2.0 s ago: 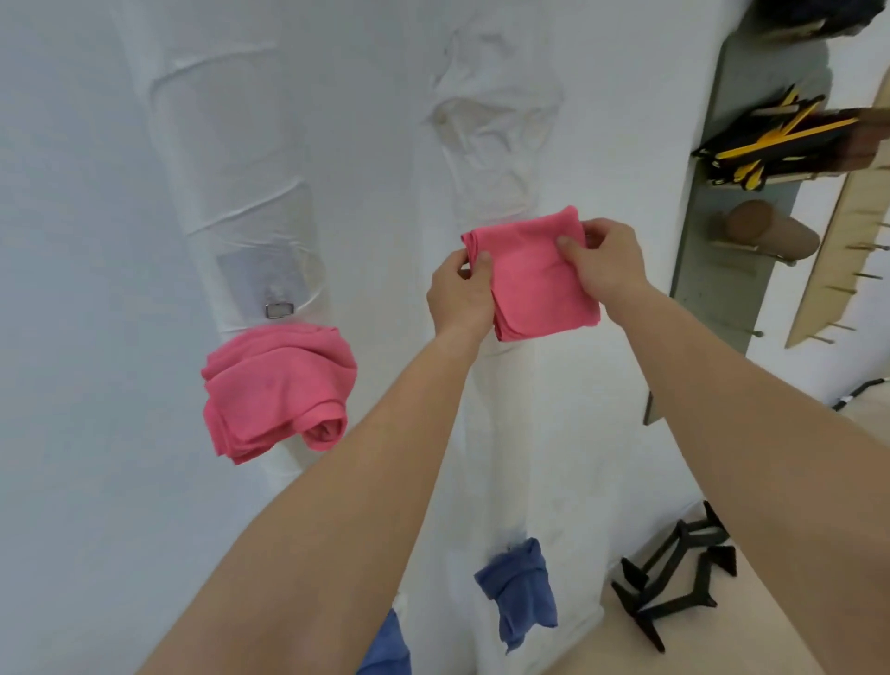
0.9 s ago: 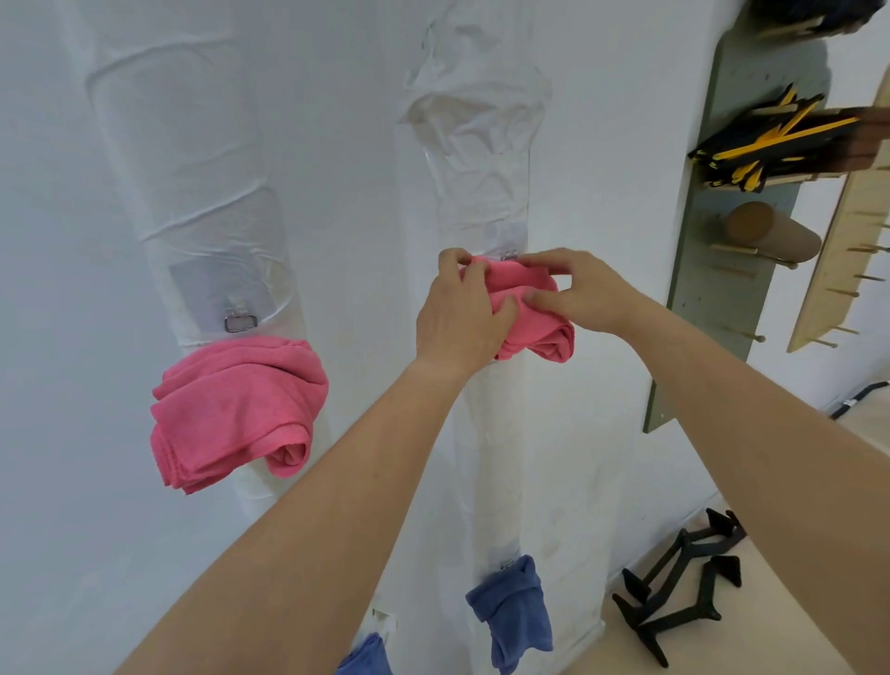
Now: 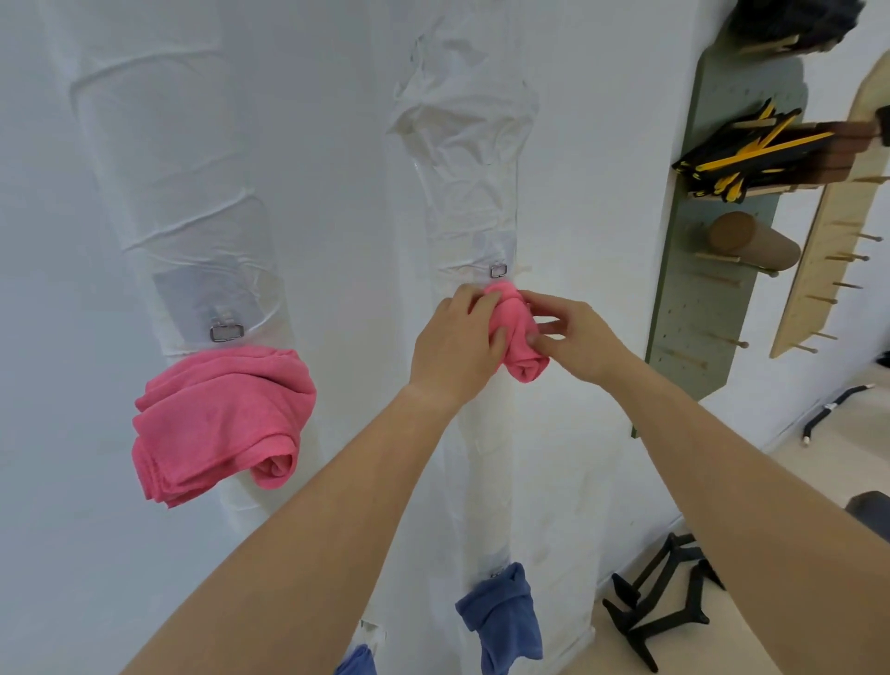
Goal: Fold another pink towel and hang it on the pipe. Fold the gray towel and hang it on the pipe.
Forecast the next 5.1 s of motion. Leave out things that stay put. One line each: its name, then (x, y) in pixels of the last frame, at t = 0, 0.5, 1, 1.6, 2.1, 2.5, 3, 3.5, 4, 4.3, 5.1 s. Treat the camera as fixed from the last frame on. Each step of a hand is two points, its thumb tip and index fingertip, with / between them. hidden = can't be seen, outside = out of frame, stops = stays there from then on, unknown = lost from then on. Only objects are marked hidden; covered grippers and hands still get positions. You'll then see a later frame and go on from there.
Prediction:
pink towel: (515, 330) (512, 332) (511, 329) (509, 329) (487, 337) (487, 337) hidden hidden hidden hidden hidden
left hand: (500, 324)/(497, 288) (500, 327)/(491, 297) (499, 320)/(493, 300) (498, 321)/(501, 296) (444, 314)/(429, 281) outside unknown
right hand: (533, 340)/(517, 296) (535, 330)/(506, 297) (525, 326)/(508, 292) (530, 317)/(505, 291) (493, 333)/(500, 286) outside unknown

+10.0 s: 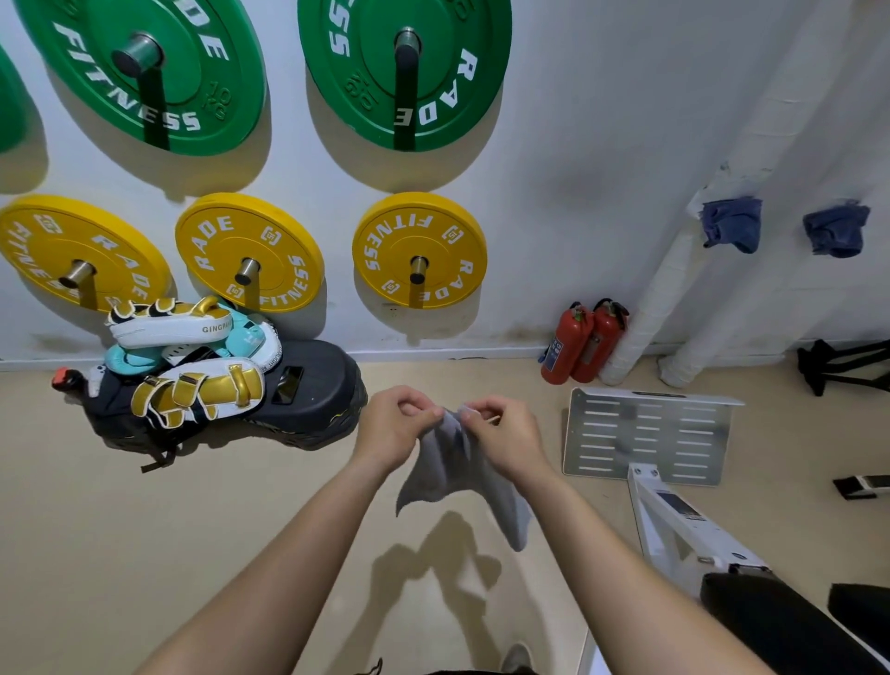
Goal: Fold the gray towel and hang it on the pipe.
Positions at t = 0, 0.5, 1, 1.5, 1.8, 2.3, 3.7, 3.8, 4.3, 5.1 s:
gray towel: (462, 466) (433, 472) (457, 469) (446, 444) (465, 427) (457, 416) (404, 434) (393, 437) (436, 412) (418, 393)
left hand: (439, 413)/(432, 415) (444, 425)/(453, 409) (443, 408)/(442, 405) (430, 413)/(429, 409) (405, 453)/(410, 445) (336, 429)/(345, 421) (421, 366)/(420, 360) (421, 371)/(414, 363) (415, 429)/(416, 415) (299, 317)/(303, 324)
right hand: (462, 412)/(460, 416) (455, 418)/(460, 416) (444, 421)/(446, 408) (458, 360)/(451, 360) (476, 334)/(470, 337) (543, 332)/(542, 339) (459, 387)/(441, 361) (421, 383)/(412, 371) (418, 305)/(414, 308) (535, 315)/(532, 329)

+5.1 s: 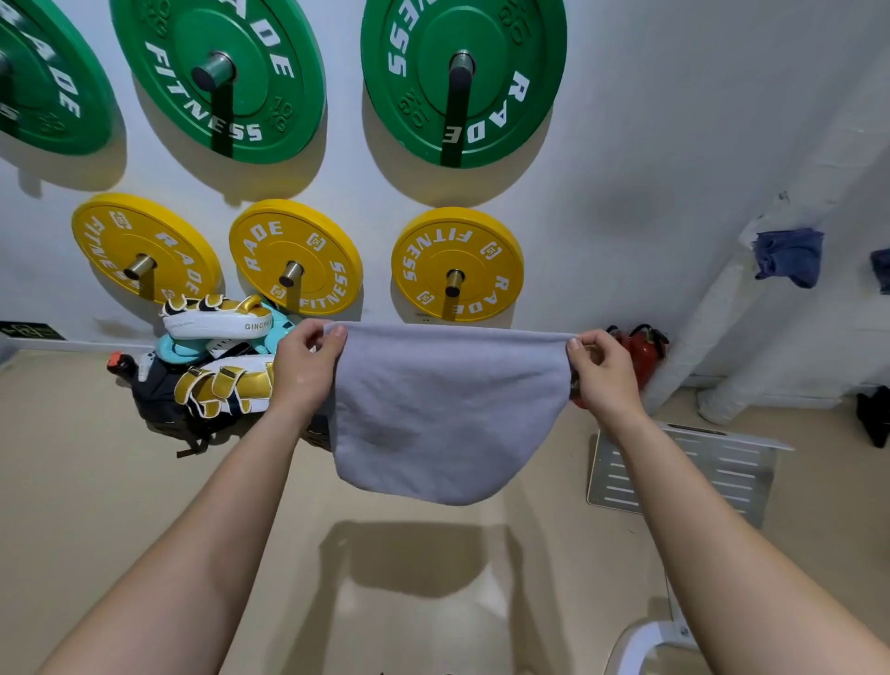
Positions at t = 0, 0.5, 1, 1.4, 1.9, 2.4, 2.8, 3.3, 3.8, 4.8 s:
gray towel: (448, 408) (470, 428) (468, 467) (485, 430) (467, 432) (467, 409) (449, 412) (477, 371) (475, 387) (499, 411)
left hand: (340, 324)/(342, 331) (447, 386)/(437, 389) (460, 421)/(477, 407) (424, 415)/(432, 386) (423, 380)/(423, 378) (444, 356)/(453, 342) (449, 399)/(434, 364) (403, 396)/(392, 406) (382, 350)/(369, 370) (401, 367)/(395, 380)
right hand: (572, 339)/(568, 353) (497, 386)/(497, 389) (466, 417)/(477, 412) (499, 383)/(497, 378) (528, 385)/(527, 384) (497, 388)/(486, 372) (443, 329)/(434, 331) (560, 285)/(566, 296) (584, 346)/(582, 361) (615, 384)/(610, 391)

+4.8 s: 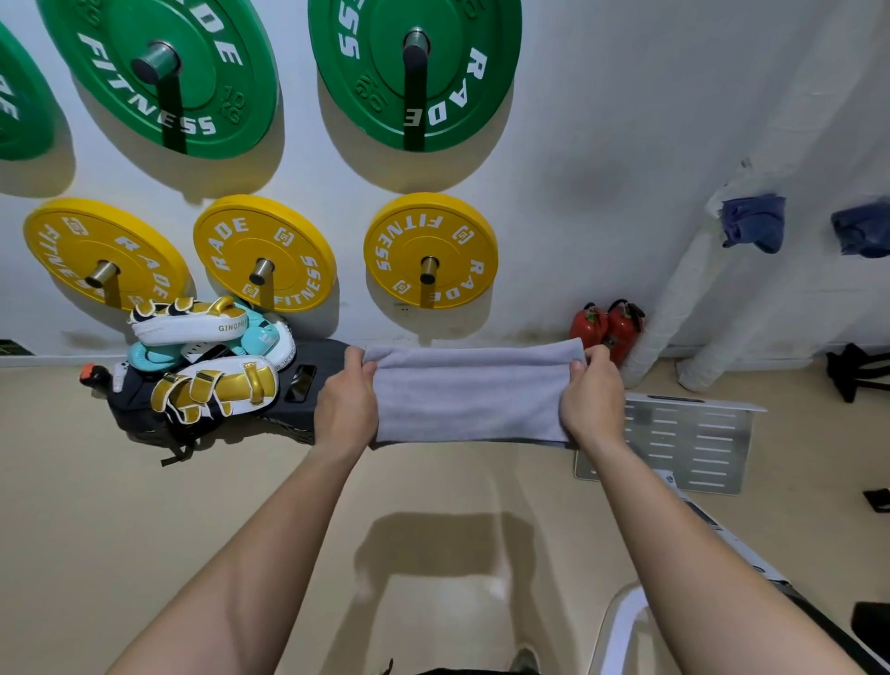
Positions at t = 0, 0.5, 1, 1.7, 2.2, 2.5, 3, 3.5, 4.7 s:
gray towel: (469, 395) (465, 398) (522, 407) (612, 332) (618, 220) (664, 179) outside outside outside
left hand: (366, 359)/(362, 371) (356, 367)/(354, 379) (436, 363)/(433, 374) (611, 296)/(600, 304) (623, 189)/(622, 189) (648, 134)/(636, 150) outside outside outside
right hand: (581, 359)/(577, 367) (567, 355)/(570, 366) (615, 364)/(611, 372) (620, 321)/(601, 298) (627, 233)/(641, 231) (704, 152)/(696, 159) outside outside outside

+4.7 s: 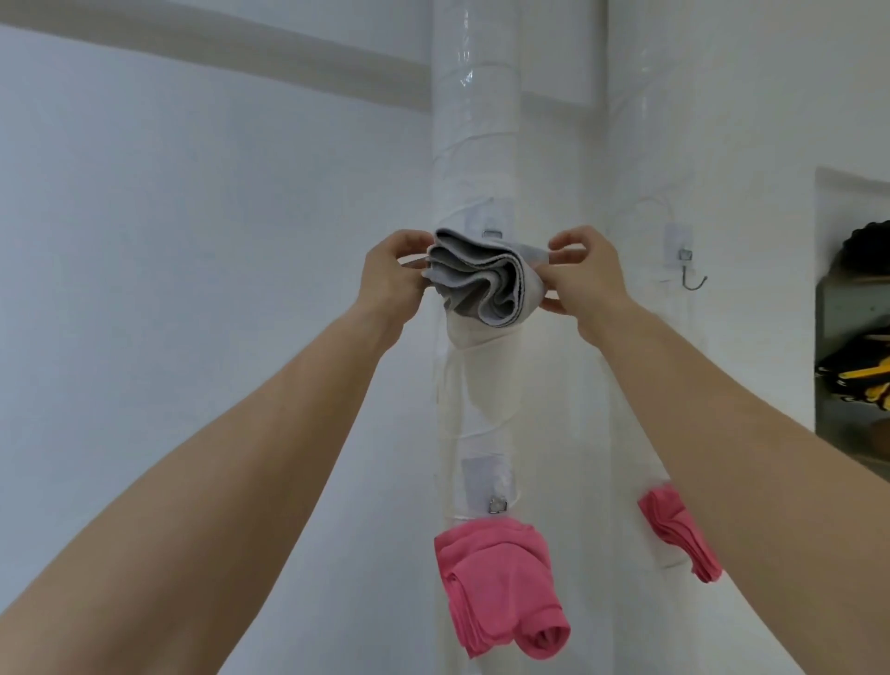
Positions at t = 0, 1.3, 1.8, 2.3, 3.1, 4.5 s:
gray towel: (484, 277) (490, 273) (491, 281) (499, 287) (499, 291) (505, 283)
left hand: (431, 284)/(438, 252) (457, 263)/(435, 225) (481, 251)/(475, 256) (477, 273)/(497, 242) (488, 273)/(497, 245) (490, 253)/(498, 243)
right hand: (533, 266)/(547, 251) (519, 264)/(518, 244) (511, 269)/(504, 249) (506, 281)/(502, 243) (507, 285)/(501, 241) (531, 277)/(500, 240)

